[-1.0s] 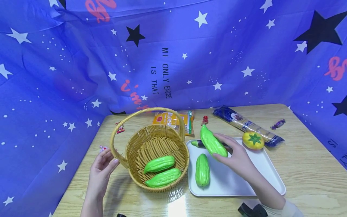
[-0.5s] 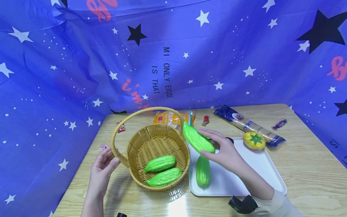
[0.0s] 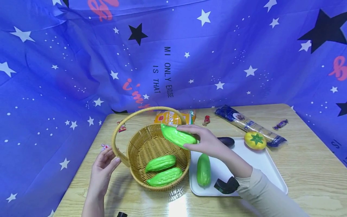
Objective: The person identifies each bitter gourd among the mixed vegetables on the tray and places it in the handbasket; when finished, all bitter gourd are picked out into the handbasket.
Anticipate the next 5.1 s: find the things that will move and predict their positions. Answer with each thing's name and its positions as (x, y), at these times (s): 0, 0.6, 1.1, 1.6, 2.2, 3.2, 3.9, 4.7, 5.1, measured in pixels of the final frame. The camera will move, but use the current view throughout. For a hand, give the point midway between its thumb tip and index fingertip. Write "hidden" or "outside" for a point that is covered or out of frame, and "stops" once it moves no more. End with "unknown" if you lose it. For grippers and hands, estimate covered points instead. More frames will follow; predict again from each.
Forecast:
green bitter gourd: (178, 137) (160, 137) (158, 145) (158, 151) (155, 147) (159, 153) stops
right hand: (185, 136) (168, 134) (164, 142) (164, 146) (160, 144) (167, 150) (161, 144) (215, 127) (212, 151)

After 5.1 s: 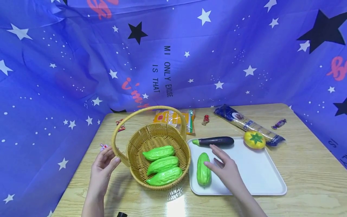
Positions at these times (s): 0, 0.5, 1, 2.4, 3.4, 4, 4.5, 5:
green bitter gourd: (204, 169) (204, 169) (208, 167) (205, 146) (167, 134) (156, 133) (156, 136) (157, 142)
right hand: (212, 151) (207, 163) (212, 162) (209, 144) (173, 133) (162, 130) (161, 134) (164, 140)

